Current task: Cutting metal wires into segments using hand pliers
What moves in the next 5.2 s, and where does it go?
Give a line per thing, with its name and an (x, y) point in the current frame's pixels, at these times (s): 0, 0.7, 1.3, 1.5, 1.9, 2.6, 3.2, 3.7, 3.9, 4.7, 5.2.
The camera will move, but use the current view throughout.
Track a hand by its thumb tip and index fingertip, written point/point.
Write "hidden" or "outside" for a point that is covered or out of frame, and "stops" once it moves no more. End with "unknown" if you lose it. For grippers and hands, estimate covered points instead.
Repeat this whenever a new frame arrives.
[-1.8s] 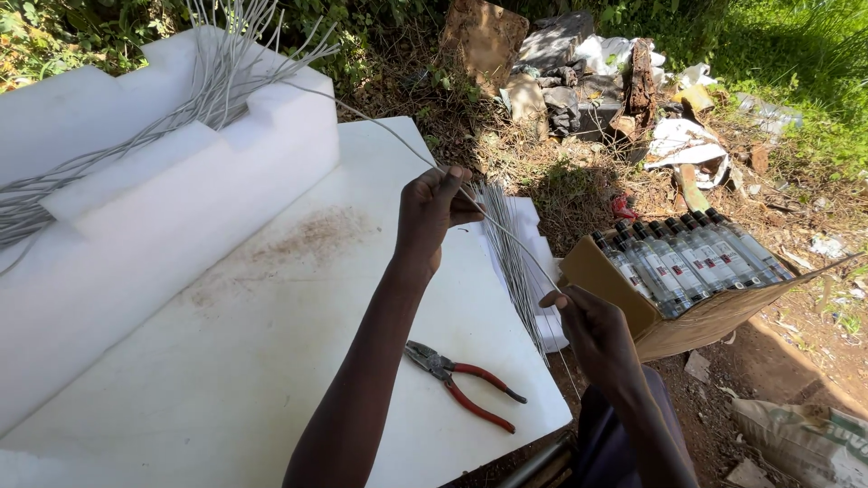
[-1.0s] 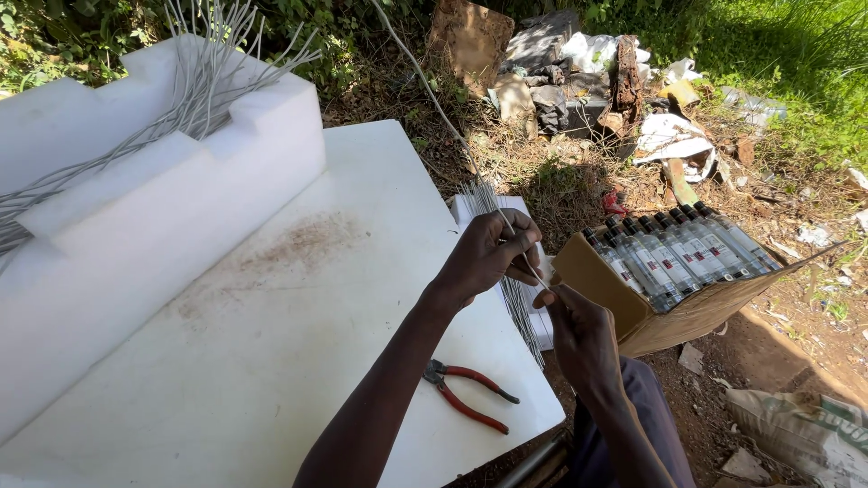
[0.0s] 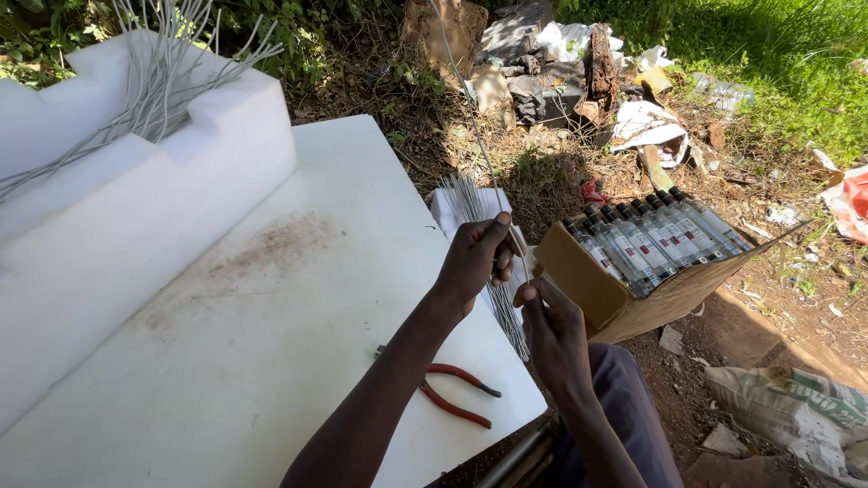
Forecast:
long grey metal wire: (481, 142) (491, 136) (440, 149) (444, 134) (445, 145) (494, 139) (477, 147) (485, 148) (465, 135) (403, 165) (345, 185)
left hand: (508, 216)/(522, 252) (498, 203)/(519, 243) (467, 197)/(489, 222) (467, 195)/(481, 233) (476, 199)/(499, 226) (522, 227)/(531, 258) (512, 217)/(509, 265) (511, 216)/(527, 245) (484, 198)/(524, 221) (437, 208)/(477, 228) (365, 206)/(409, 230)
right hand: (525, 285)/(512, 305) (520, 289)/(501, 305) (509, 314)/(497, 335) (501, 316)/(491, 339) (506, 308)/(498, 334) (528, 304)/(509, 323) (524, 297)/(512, 313) (521, 308)/(502, 328) (511, 310)/(496, 329) (505, 308)/(493, 332) (488, 329)/(481, 361)

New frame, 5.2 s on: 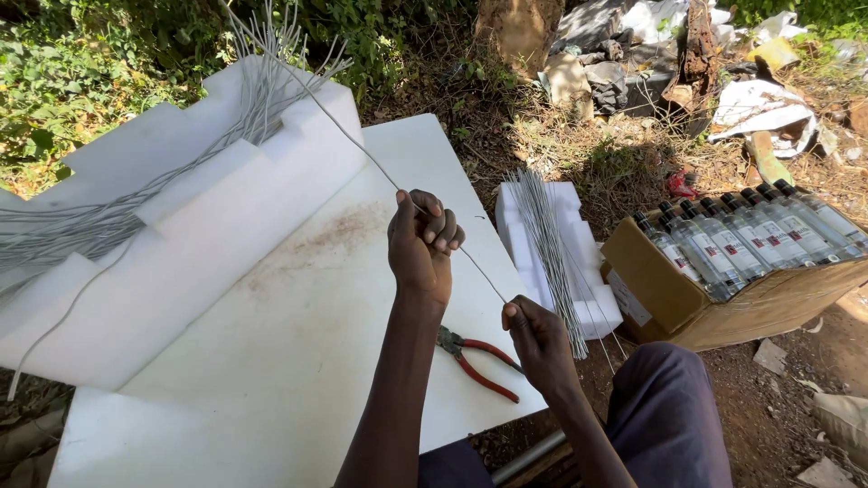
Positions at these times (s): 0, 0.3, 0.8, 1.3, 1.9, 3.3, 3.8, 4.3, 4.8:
long grey metal wire: (385, 174) (362, 181) (287, 223) (197, 377) (266, 345) (317, 319) (315, 323) stops
red-handled pliers: (465, 352) (465, 352) (465, 352) (465, 352) (465, 352) (515, 320) (519, 265) (515, 263) (512, 257)
left hand: (399, 191)/(434, 211) (384, 204)/(410, 231) (361, 248)/(387, 247) (325, 331)/(352, 316) (384, 305)/(391, 301) (426, 275)/(429, 278) stops
right hand: (509, 304)/(502, 333) (496, 309)/(497, 339) (483, 314)/(477, 325) (453, 296)/(446, 297) (470, 271)/(469, 275) (508, 340)/(508, 308) (521, 287)/(519, 247) (518, 285)/(509, 247) (515, 281)/(509, 242)

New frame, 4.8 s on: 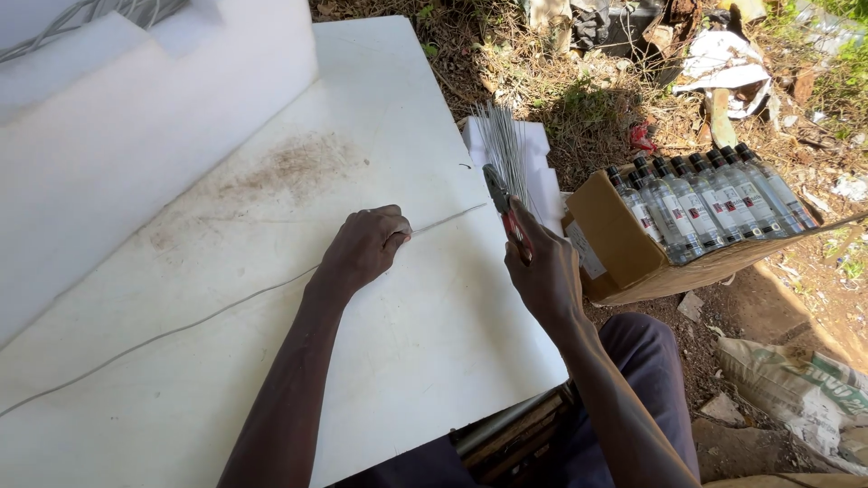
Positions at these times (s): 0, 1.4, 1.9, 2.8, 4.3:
long grey metal wire: (254, 296) (242, 290) (258, 295) (268, 319) (245, 305)
red-handled pliers: (510, 221) (524, 263) (526, 264) (526, 264) (503, 238)
left hand: (404, 235)/(406, 244) (370, 248)/(372, 252) (390, 248)/(395, 248) (397, 248)/(404, 255) (399, 246)/(403, 248)
right hand: (515, 253)/(511, 205) (514, 287)/(532, 252) (515, 288)/(533, 252) (516, 290)/(534, 254) (512, 263)/(504, 224)

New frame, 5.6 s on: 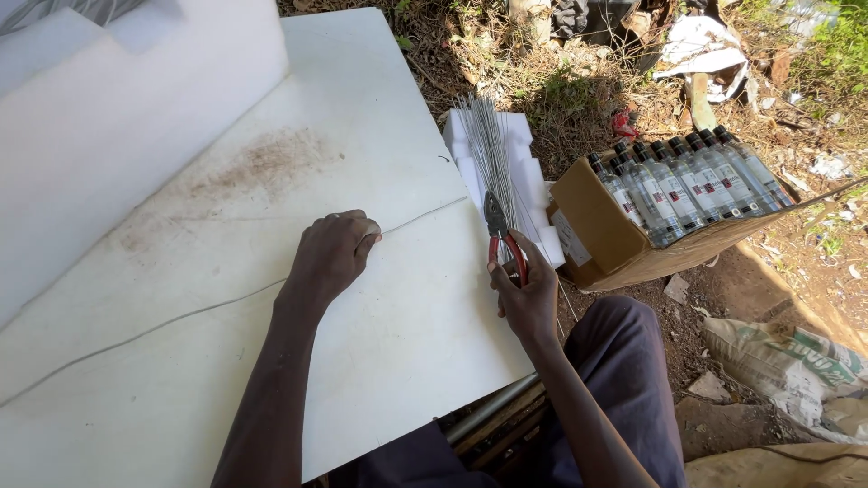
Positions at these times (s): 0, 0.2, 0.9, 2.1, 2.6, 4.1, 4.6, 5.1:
long grey metal wire: (235, 300) (239, 321) (232, 327) (217, 308) (223, 304) (225, 295) (233, 306) (241, 315)
red-handled pliers: (503, 240) (501, 243) (482, 213) (477, 228) (472, 249) (470, 248) (487, 254) (477, 245)
left hand: (370, 236)/(374, 244) (375, 237)/(377, 244) (376, 241)/(374, 248) (365, 253)/(362, 258) (358, 252)/(357, 259) (363, 254)/(358, 266) (365, 253)/(370, 254) (366, 259)/(370, 262)
right hand: (494, 266)/(512, 230) (492, 268)/(510, 232) (484, 243)/(482, 201) (481, 257)/(477, 215) (478, 276)/(477, 239) (468, 277)/(474, 236) (480, 285)/(496, 247) (474, 278)/(485, 238)

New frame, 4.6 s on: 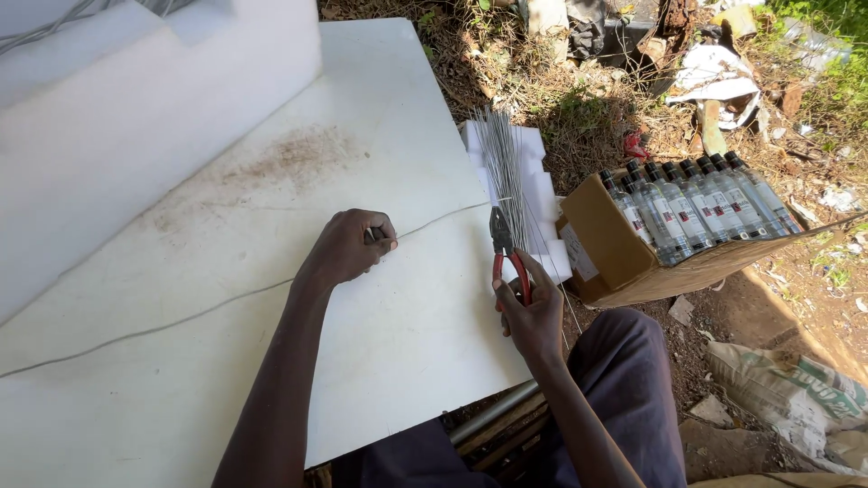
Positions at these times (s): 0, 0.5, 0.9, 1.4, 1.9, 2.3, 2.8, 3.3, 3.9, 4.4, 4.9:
long grey metal wire: (260, 290) (266, 299) (264, 301) (267, 302) (262, 302) (260, 297) (258, 302) (266, 289) (268, 334) (275, 329) (307, 312)
red-handled pliers: (506, 256) (496, 247) (492, 235) (468, 254) (455, 274) (474, 254) (492, 228) (463, 274) (494, 266) (549, 268) (534, 270)
left hand: (388, 248)/(393, 250) (388, 254)/(392, 257) (386, 253)/(391, 256) (390, 255)/(394, 257) (384, 267)/(391, 266) (382, 262)/(389, 270) (380, 260)/(388, 268) (400, 248)/(401, 254) (359, 284)/(357, 285) (380, 279)/(379, 284) (408, 277)/(408, 280)
right hand: (497, 285)/(514, 251) (492, 279)/(504, 240) (493, 272)/(497, 231) (477, 288)/(470, 250) (463, 305)/(462, 267) (479, 286)/(482, 250) (498, 260)/(499, 227) (468, 306)/(472, 268) (489, 297)/(499, 265) (530, 293)/(538, 280) (516, 298)/(528, 278)

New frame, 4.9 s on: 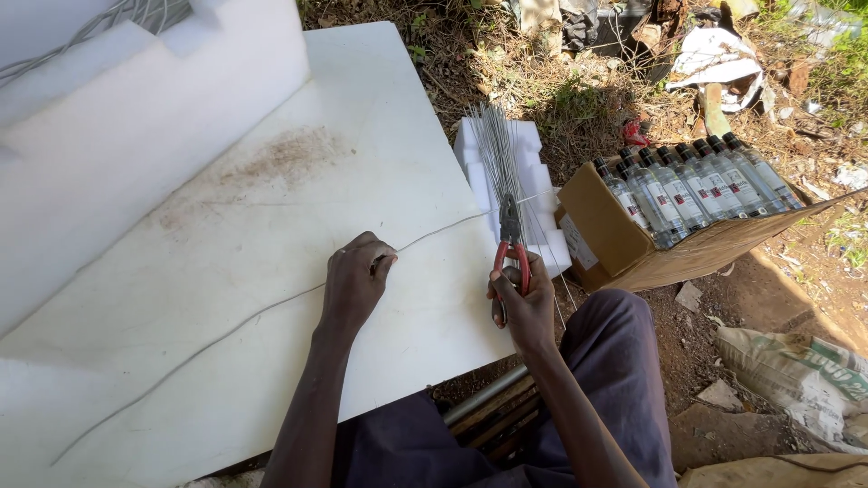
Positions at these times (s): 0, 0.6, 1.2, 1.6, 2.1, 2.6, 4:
red-handled pliers: (510, 247) (458, 251) (458, 263) (492, 263) (488, 246) (492, 268) (502, 253)
right hand: (494, 273)/(505, 254) (468, 288)/(464, 244) (461, 296)/(461, 254) (483, 291)/(501, 259) (485, 286)/(495, 244) (488, 295)/(500, 261) (499, 287)/(509, 249)

